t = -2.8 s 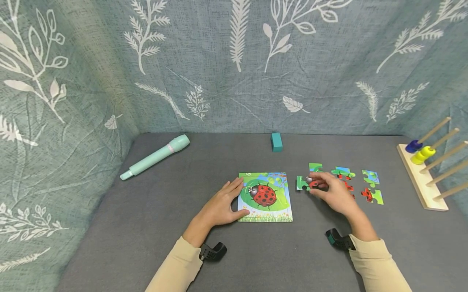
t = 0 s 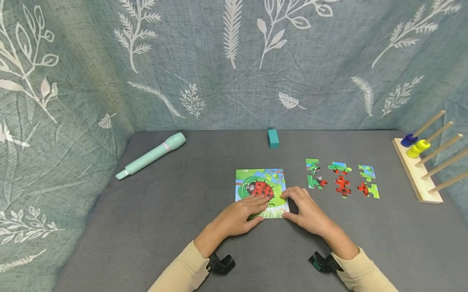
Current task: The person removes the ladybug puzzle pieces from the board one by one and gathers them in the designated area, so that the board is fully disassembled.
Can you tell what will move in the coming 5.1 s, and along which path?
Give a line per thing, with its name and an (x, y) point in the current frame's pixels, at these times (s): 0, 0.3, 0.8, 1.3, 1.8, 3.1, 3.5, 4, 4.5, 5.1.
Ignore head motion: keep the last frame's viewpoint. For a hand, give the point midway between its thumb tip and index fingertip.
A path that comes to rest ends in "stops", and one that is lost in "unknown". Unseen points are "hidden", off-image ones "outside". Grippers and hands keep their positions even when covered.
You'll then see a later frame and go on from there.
lime green and white corner puzzle piece: (280, 210) (280, 208) (282, 204) (336, 198) (375, 212) hidden (374, 218) stops
right hand: (271, 204) (270, 204) (275, 201) (325, 197) (362, 208) (332, 199) (279, 201) (252, 208) (252, 210) (257, 204)

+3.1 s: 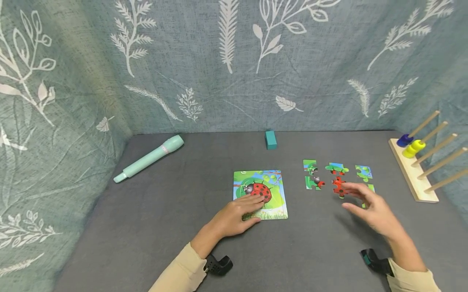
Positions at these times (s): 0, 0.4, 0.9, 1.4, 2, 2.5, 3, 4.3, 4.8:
edge puzzle piece with ladybug legs and grass: (265, 213) (265, 213) (265, 213) (259, 212) (265, 206) (301, 198) (339, 205) (343, 210) (346, 211)
left hand: (253, 210) (244, 203) (243, 204) (243, 204) (243, 205) (242, 204) (243, 205) (242, 206) (232, 204)
right hand: (329, 194) (278, 199) (251, 206) (252, 208) (257, 203) (293, 196) (327, 202) (324, 201) (290, 200)

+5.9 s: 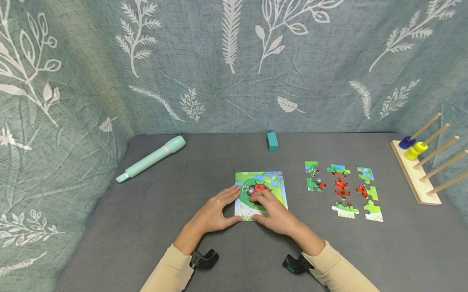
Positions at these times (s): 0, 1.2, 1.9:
green and pale blue corner puzzle piece: (245, 212) (247, 209) (301, 201)
right hand: (241, 207) (242, 204) (293, 200)

